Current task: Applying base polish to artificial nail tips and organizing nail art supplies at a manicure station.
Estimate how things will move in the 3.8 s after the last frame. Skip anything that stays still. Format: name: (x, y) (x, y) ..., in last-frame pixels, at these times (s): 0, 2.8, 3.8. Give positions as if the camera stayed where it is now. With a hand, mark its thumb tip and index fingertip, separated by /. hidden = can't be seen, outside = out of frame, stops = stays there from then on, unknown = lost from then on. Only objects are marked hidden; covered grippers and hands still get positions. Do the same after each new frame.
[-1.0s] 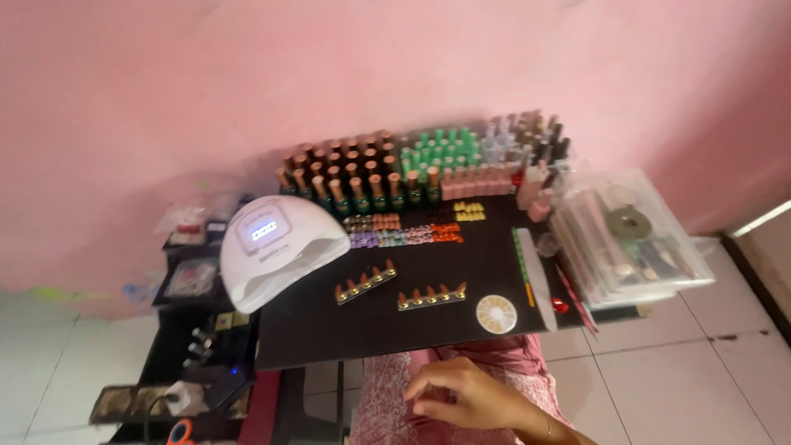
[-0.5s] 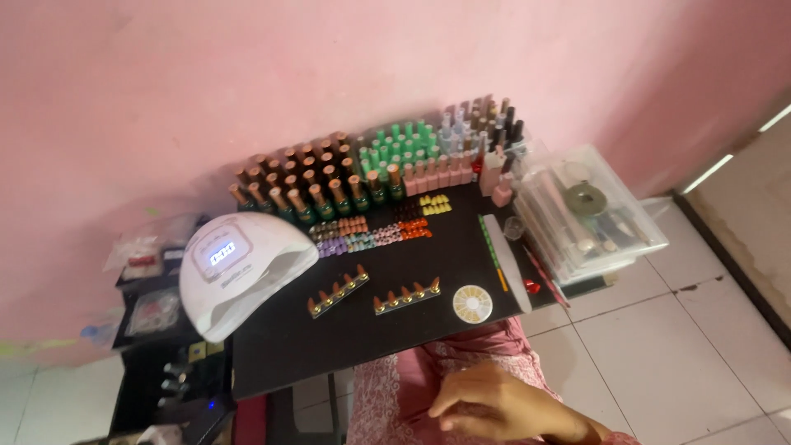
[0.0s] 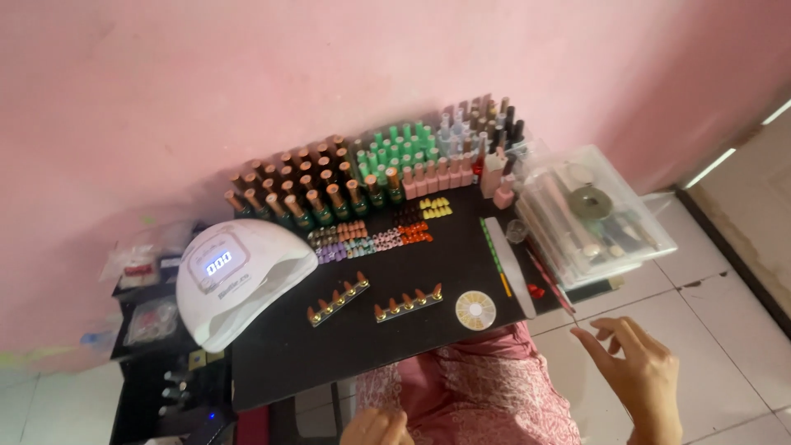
pink nail art brush: (550, 281) hidden (303, 359)
clear plastic bag with red and white contents: (132, 263) (96, 266) (62, 281)
left hand: (388, 424)/(402, 419) (143, 259)/(123, 251) (273, 361)/(277, 374)
right hand: (573, 334)/(593, 331) (421, 328)/(433, 328) (106, 236)/(137, 230)

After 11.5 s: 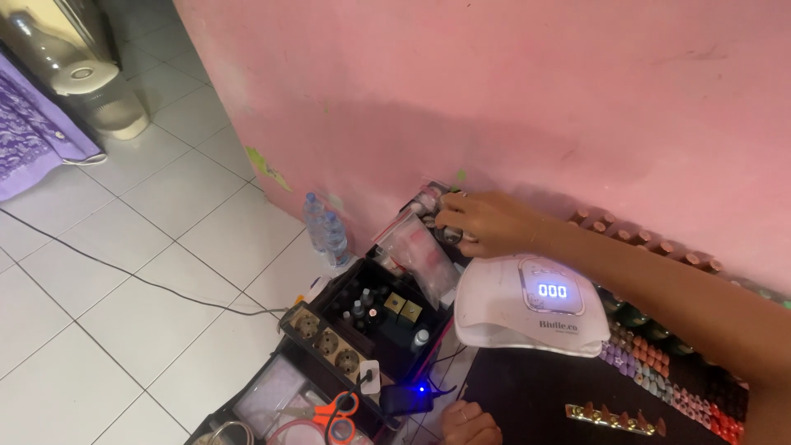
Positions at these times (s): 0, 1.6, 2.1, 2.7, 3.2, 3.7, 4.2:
pink nail art brush: hidden hidden hidden (454, 413) outside outside outside
small black gel jar: hidden hidden (447, 208) (529, 348) outside outside outside
black jar lid with white label: hidden hidden (447, 205) (534, 343) outside outside outside
right hand: (463, 239)/(444, 226) (456, 229)/(450, 215) (453, 225)/(456, 205) (517, 361)/(550, 342) outside outside outside

